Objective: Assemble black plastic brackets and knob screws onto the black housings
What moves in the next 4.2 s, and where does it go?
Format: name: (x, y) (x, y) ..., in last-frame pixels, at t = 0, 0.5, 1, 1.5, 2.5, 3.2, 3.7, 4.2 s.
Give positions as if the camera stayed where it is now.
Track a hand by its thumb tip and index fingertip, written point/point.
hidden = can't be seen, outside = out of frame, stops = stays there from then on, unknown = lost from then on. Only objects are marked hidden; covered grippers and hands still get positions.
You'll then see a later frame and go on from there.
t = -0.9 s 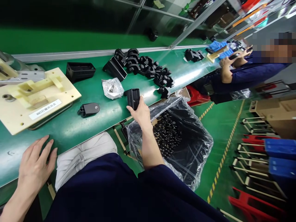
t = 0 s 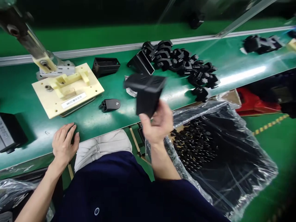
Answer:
black hollow plastic housing: (146, 93) (66, 127) (64, 132) (69, 146) hidden (70, 145) (63, 147) (61, 148)
black ribbed bracket with knob: (110, 105) (110, 105) (112, 97) (115, 90) (84, 146) (77, 142) (67, 137) hidden
left hand: (78, 133)/(77, 125) (68, 132)/(75, 131) (59, 138)/(72, 128) (64, 159)/(76, 138) unknown
right hand: (142, 112)/(157, 96) (80, 143)/(82, 126) (110, 102)/(116, 93) (119, 91)/(115, 86) (84, 155)/(93, 142) (77, 148)/(80, 140) (74, 136)/(81, 139) unknown

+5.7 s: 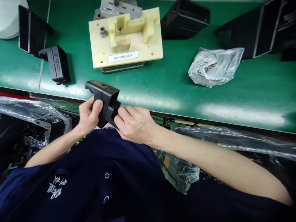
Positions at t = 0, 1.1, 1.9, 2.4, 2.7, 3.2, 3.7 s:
black hollow plastic housing: (103, 99) (98, 96) (102, 105) (104, 110) (103, 107) (107, 104) (101, 96)
black ribbed bracket with knob: (113, 113) (108, 120) (114, 128) (120, 108) (118, 107) (123, 115) (121, 84)
left hand: (101, 97)/(97, 110) (97, 104)/(86, 111) unknown
right hand: (116, 118)/(118, 117) (114, 125)/(112, 127) (106, 127)/(118, 96) (112, 115)/(122, 88) (110, 116)/(114, 101) (110, 119)/(122, 105) (107, 107)/(108, 93)

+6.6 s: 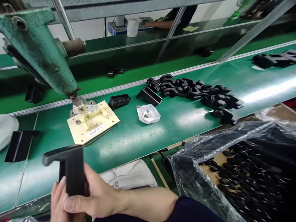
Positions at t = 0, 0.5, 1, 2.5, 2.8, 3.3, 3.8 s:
black Bosch housing with hooked arm: (73, 176) (106, 146) (81, 173) (60, 167) (57, 166) (57, 168) hidden
left hand: (85, 188)/(71, 181) (94, 166)/(90, 150) (78, 161)/(84, 153) (61, 173)/(53, 163) (61, 172)/(51, 161) (61, 173)/(44, 157) unknown
right hand: (64, 207)/(67, 169) (110, 154)/(103, 147) (88, 184)/(86, 168) (119, 117)/(120, 112) (138, 104)/(136, 103) (143, 116)/(141, 115) (143, 114)/(140, 114)

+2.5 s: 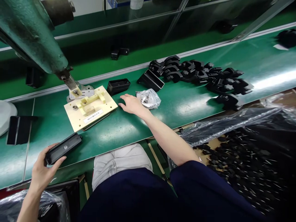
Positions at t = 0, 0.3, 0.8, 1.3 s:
left hand: (64, 154)/(56, 145) (64, 153)/(54, 144) (63, 154)/(47, 140) unknown
right hand: (120, 103)/(120, 98) (140, 88)/(138, 88) (145, 101)/(143, 101) (145, 100)/(142, 100)

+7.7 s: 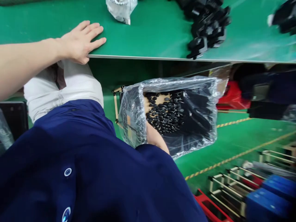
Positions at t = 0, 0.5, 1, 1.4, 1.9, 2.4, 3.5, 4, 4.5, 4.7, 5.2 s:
black Bosch housing with hooked arm: hidden hidden outside outside outside outside hidden (61, 53) (34, 49) (39, 62) (43, 57)
black star knob screw: hidden hidden hidden (183, 71) (61, 3) stops
black star knob screw: hidden hidden hidden (187, 71) (92, 16) (95, 12) stops
black star knob screw: hidden hidden hidden (193, 70) (97, 19) (113, 19) stops
black star knob screw: hidden hidden hidden (195, 71) (97, 20) (117, 29) (78, 8) outside outside outside outside

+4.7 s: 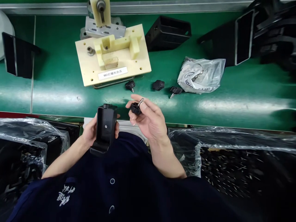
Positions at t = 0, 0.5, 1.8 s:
black star knob screw: (136, 108) (142, 108) (164, 96)
left hand: (100, 110)/(119, 115) (103, 121)/(116, 121) (107, 123)/(115, 124)
right hand: (140, 102)/(133, 97) (151, 95)/(135, 98) (164, 87)/(166, 82)

